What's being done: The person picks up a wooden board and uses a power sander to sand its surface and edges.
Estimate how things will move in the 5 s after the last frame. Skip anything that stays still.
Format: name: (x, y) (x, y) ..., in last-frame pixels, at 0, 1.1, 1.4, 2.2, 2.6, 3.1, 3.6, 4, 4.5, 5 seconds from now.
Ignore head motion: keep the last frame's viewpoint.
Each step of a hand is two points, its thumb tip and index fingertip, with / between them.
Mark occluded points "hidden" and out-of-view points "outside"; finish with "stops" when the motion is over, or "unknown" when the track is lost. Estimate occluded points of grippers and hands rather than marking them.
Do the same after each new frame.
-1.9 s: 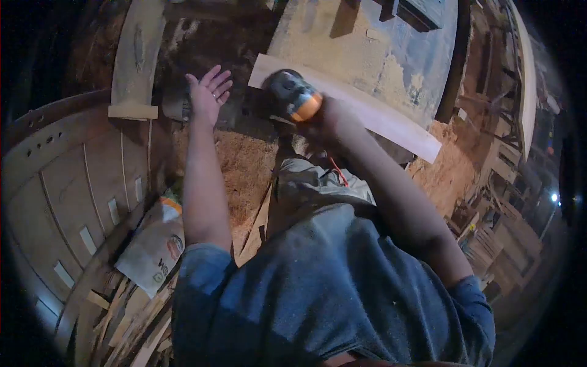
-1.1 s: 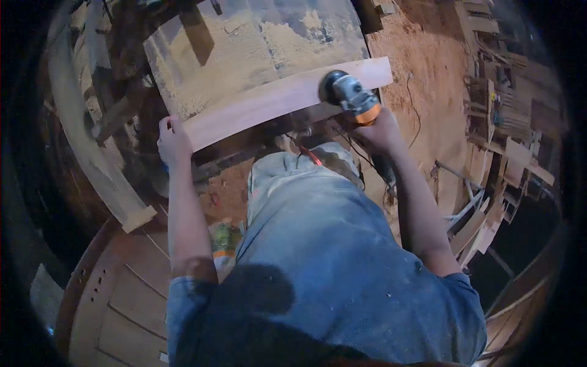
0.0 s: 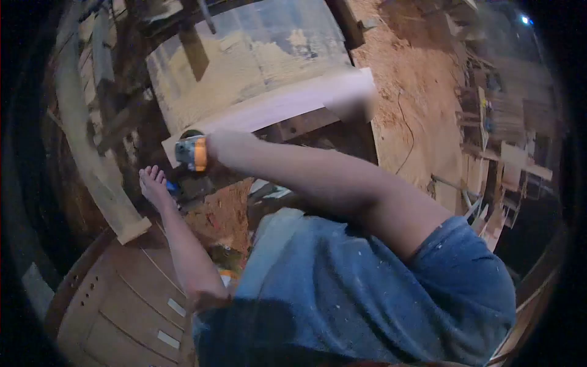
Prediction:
orange and silver angle grinder sander: (196, 152) (285, 117) (223, 131) (287, 123) (342, 101) (378, 93) (365, 101) (386, 96) (392, 97) (384, 99)
long pale pink wooden board: (271, 108) (248, 117) (241, 113) (275, 110) (296, 102) (312, 97) (310, 100) (340, 88) (345, 85) (332, 89)
left hand: (141, 171)/(150, 166) (166, 134)/(165, 137) (152, 151)/(156, 146) (207, 119)/(203, 118) (252, 95)/(242, 103) (252, 94)/(243, 102) (252, 97)/(241, 104) (306, 79)/(294, 88) (310, 77)/(299, 86) (304, 77)/(293, 84)
right hand: (207, 170)/(211, 157) (292, 140)/(295, 123) (234, 154)/(239, 138) (297, 148)/(304, 133) (349, 125)/(354, 113) (378, 110)/(379, 102) (376, 124)/(378, 109) (388, 111)/(386, 105) (392, 111)/(390, 106) (382, 114)/(383, 106)

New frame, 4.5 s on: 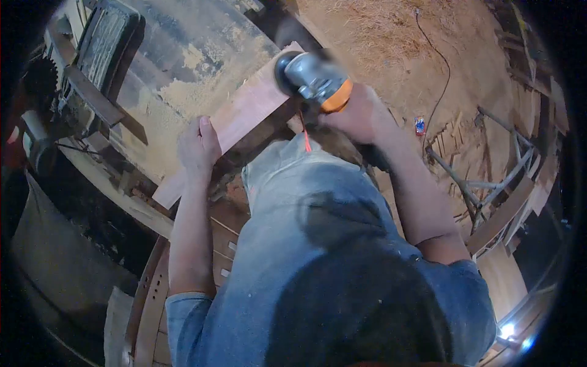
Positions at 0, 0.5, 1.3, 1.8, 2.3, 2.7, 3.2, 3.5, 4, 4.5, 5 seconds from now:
orange and silver angle grinder sander: (327, 86) (307, 101) (248, 161) (326, 97) (268, 137) (219, 179) (288, 123) (334, 98) (358, 72) (346, 62) (349, 51)
long pale pink wooden board: (234, 119) (222, 132) (214, 140) (212, 142) (199, 159) (199, 153) (226, 134) (246, 118) (253, 105) (251, 102) (243, 107)
left hand: (205, 118)/(208, 123) (201, 120)/(203, 123) (169, 146)/(178, 149) (169, 146)/(176, 153) (167, 149)/(172, 148) (166, 147)/(170, 141) (208, 124)/(202, 127) (211, 114)/(212, 124) (211, 114)/(214, 116) stops
right hand: (323, 118)/(330, 100) (301, 134)/(315, 107) (260, 189)/(275, 160) (307, 128)/(325, 107) (268, 165)/(279, 141) (235, 201)/(246, 175) (291, 155)/(304, 131) (328, 130)/(337, 106) (351, 94)/(347, 84) (342, 83)/(337, 73) (343, 72)/(345, 64)

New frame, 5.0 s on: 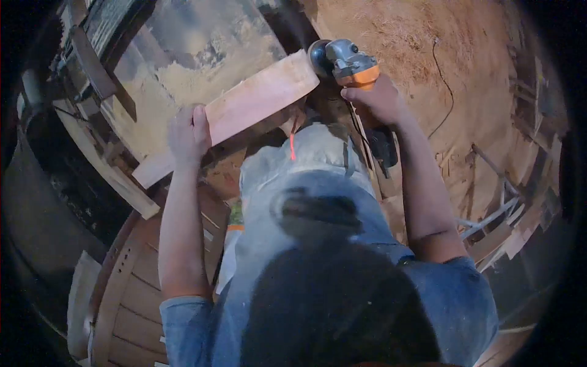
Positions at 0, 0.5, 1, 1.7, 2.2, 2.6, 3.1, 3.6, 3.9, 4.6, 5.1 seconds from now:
orange and silver angle grinder sander: (357, 72) (307, 99) (207, 160) (320, 99) (327, 112) (360, 93) (362, 87) (357, 89) (355, 92) (341, 107) (279, 135)
long pale pink wooden board: (235, 111) (212, 123) (204, 124) (223, 117) (226, 114) (242, 105) (244, 103) (245, 104) (238, 107) (232, 114) (219, 122)
left hand: (202, 109)/(202, 109) (194, 110)/(196, 114) (163, 137)/(164, 135) (162, 136)/(168, 135) (187, 116)/(194, 117) (203, 102)/(207, 104) (202, 101)/(207, 103) (209, 100)/(211, 98) (205, 101)/(208, 101) (206, 101)/(209, 103) (192, 105)/(184, 87)
right hand: (345, 95)/(350, 84) (292, 130)/(305, 102) (221, 186)/(236, 156) (311, 127)/(333, 99) (325, 138)/(340, 110) (355, 111)/(351, 100) (354, 98)/(349, 93) (350, 107)/(349, 94) (345, 113)/(348, 95) (328, 131)/(335, 110) (279, 166)/(304, 138)

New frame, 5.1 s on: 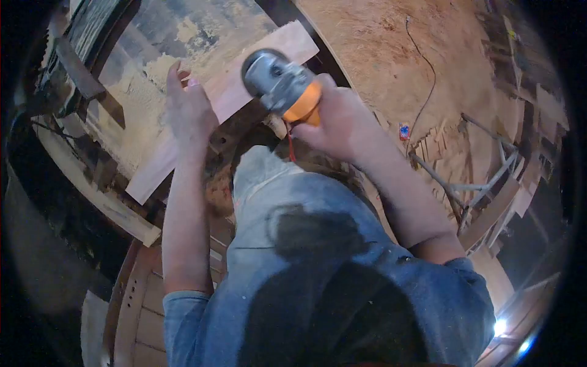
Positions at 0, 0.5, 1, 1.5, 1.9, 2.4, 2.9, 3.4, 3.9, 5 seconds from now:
orange and silver angle grinder sander: (293, 93) (329, 77) (361, 53) (289, 94) (205, 155) (275, 83) (218, 122) (278, 77) (333, 48) (339, 50)
long pale pink wooden board: (220, 98) (223, 97) (224, 97) (203, 113) (194, 116) (205, 111) (201, 115) (214, 105) (221, 101) (236, 87)
left hand: (190, 81)/(179, 65) (171, 110)/(173, 113) (172, 110)/(174, 112) (166, 113)/(171, 115) (147, 140)/(152, 136) (149, 140)/(152, 145) (148, 141)/(153, 143) (176, 109)/(180, 115) (177, 106)/(181, 107) (216, 75)/(211, 80)
right hand: (299, 126)/(320, 94) (326, 106)/(343, 80) (351, 72)/(350, 62) (284, 128)/(306, 94) (227, 180)/(236, 145) (275, 116)/(300, 81) (242, 154)/(257, 115) (285, 113)/(309, 78) (324, 73)/(335, 53) (345, 72)/(350, 57)

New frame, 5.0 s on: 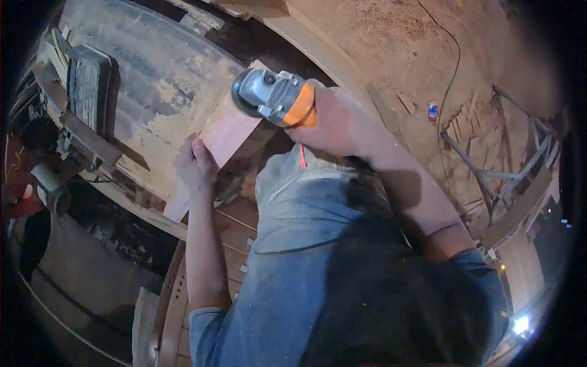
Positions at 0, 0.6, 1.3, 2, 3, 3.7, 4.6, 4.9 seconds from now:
orange and silver angle grinder sander: (289, 101) (303, 72) (320, 68) (318, 86) (283, 123) (296, 108) (228, 170) (200, 200)
long pale pink wooden board: (220, 139) (223, 136) (226, 130) (226, 133) (211, 152) (215, 145) (196, 172) (191, 179)
left hand: (197, 140)/(199, 136) (195, 138)/(200, 138) (196, 137)/(202, 133) (198, 138)/(203, 138) (191, 144)/(195, 139) (173, 168)/(178, 164) (167, 180)/(170, 173) (157, 307)/(172, 306)
right hand: (294, 131)/(307, 99) (302, 95)/(306, 81) (315, 88)/(312, 80) (317, 113)/(317, 94) (283, 156)/(291, 122) (290, 149)/(304, 113) (240, 198)/(250, 166) (220, 219)/(221, 192)

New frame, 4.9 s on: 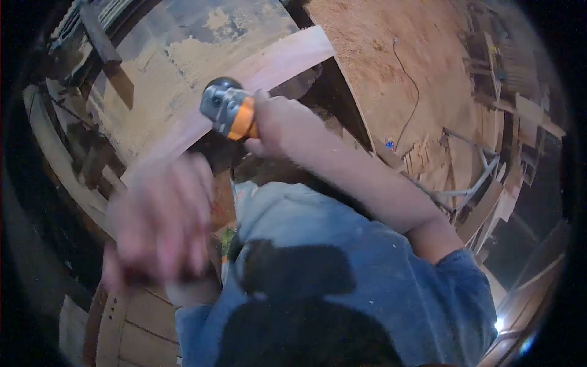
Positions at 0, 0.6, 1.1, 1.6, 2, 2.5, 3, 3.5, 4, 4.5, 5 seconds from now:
orange and silver angle grinder sander: (235, 114) (329, 61) (290, 72) (362, 39) (337, 52) (261, 93) (343, 46) (334, 50) (359, 42) (354, 49) (365, 50)
long pale pink wooden board: (220, 97) (220, 97) (230, 95) (244, 87) (233, 96) (226, 95) (235, 93) (264, 75) (271, 69) stops
left hand: (125, 245)/(180, 237) (289, 86)/(296, 111) (188, 84)/(187, 99) (186, 79)/(187, 97) (181, 86)/(184, 101) (178, 85)/(182, 91) (181, 85)/(186, 92) (248, 52)/(243, 61) stops
right hand: (254, 144)/(268, 108) (326, 89)/(338, 65) (308, 103)/(321, 76) (357, 55)/(356, 50) (337, 72)/(344, 58) (282, 122)/(294, 89) (338, 68)/(345, 55) (345, 75)/(352, 58) (361, 57)/(355, 51) (360, 67)/(355, 62) (369, 62)/(356, 61)

